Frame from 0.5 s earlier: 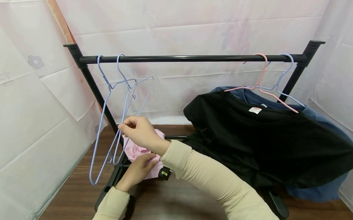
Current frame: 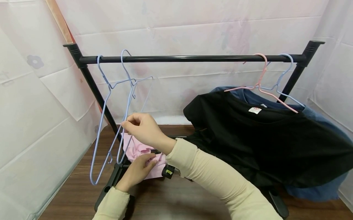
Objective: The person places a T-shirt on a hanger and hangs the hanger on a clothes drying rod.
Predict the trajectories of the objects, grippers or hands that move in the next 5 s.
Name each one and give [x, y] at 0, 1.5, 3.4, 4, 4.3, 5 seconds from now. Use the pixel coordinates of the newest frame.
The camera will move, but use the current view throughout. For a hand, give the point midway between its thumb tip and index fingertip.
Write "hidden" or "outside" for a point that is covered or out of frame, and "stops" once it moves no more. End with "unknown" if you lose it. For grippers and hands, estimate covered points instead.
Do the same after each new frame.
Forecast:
light blue wire hanger: [132, 107] [159, 107] [189, 118] [190, 121] [189, 122] [188, 124]
right hand: [118, 127] [157, 126] [203, 138] [206, 140] stops

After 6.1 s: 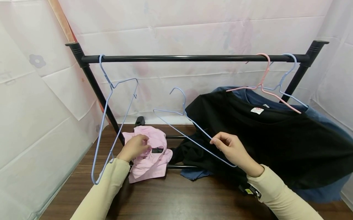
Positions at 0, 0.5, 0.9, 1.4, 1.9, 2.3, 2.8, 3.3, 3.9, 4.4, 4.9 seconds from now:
light blue wire hanger: [188, 126] [187, 127] [188, 128] [188, 128] [187, 130] [187, 130] [189, 131] [188, 132] [187, 134] [184, 137] [188, 134]
left hand: [144, 144] [143, 147] [144, 141] [146, 134] [149, 125] [152, 123] [153, 135] [150, 126] [144, 121] stops

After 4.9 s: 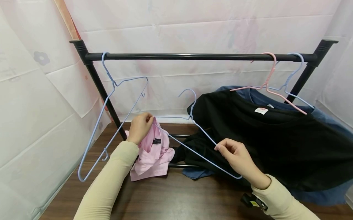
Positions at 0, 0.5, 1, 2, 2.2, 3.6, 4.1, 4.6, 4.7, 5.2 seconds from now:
light blue wire hanger: [191, 133] [188, 132] [185, 130] [181, 127] [180, 126] [179, 123] stops
pink T-shirt: [152, 151] [153, 150] [155, 150] [156, 147] [157, 148] [158, 144] stops
left hand: [148, 118] [154, 117] [160, 116] [165, 117] [167, 117] [164, 105] [166, 102] [167, 106] stops
right hand: [212, 149] [208, 147] [205, 145] [199, 141] [197, 140] [197, 138] [199, 138] [201, 137] [202, 137] [204, 134]

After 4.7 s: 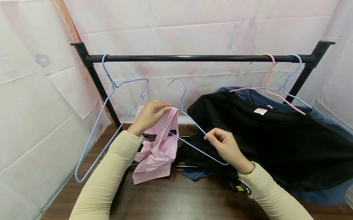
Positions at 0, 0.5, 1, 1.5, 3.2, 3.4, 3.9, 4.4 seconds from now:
light blue wire hanger: [180, 123] [181, 123] [181, 123] [178, 120] [177, 118] [177, 118] [176, 117] [175, 116]
left hand: [167, 108] [168, 107] [167, 108] [165, 106] [163, 106] [163, 106] [162, 105] [160, 104]
right hand: [201, 138] [204, 134] [207, 131] [211, 126] [171, 155] [172, 157] [172, 156] [184, 143]

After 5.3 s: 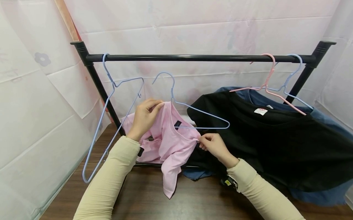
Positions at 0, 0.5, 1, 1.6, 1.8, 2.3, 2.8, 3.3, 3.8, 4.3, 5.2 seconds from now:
light blue wire hanger: [173, 114] [173, 115] [171, 115] [168, 114] [168, 114] [168, 114] [166, 112] [166, 111] [167, 110] [168, 112] [169, 114]
pink T-shirt: [167, 140] [166, 141] [168, 140] [170, 139] [171, 139] [175, 137] [176, 134] stops
left hand: [159, 103] [159, 104] [157, 104] [154, 103] [154, 104] [154, 104] [151, 103] [152, 102] [152, 102] [154, 104] [155, 105]
right hand: [194, 141] [191, 144] [200, 142] [211, 134] [215, 134] [221, 128] [224, 122] [223, 117] [215, 112] [206, 113] [200, 114]

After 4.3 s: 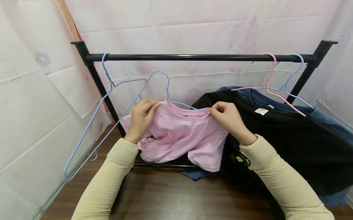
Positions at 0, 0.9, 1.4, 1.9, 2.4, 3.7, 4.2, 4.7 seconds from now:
light blue wire hanger: [168, 112] [169, 114] [168, 113] [167, 112] [165, 112] [163, 110] [163, 106] [168, 111]
left hand: [154, 103] [155, 104] [153, 104] [152, 103] [150, 103] [149, 102] [148, 99] [154, 102]
right hand: [207, 112] [200, 114] [212, 115] [217, 118] [218, 118] [222, 111] [215, 112] [205, 109]

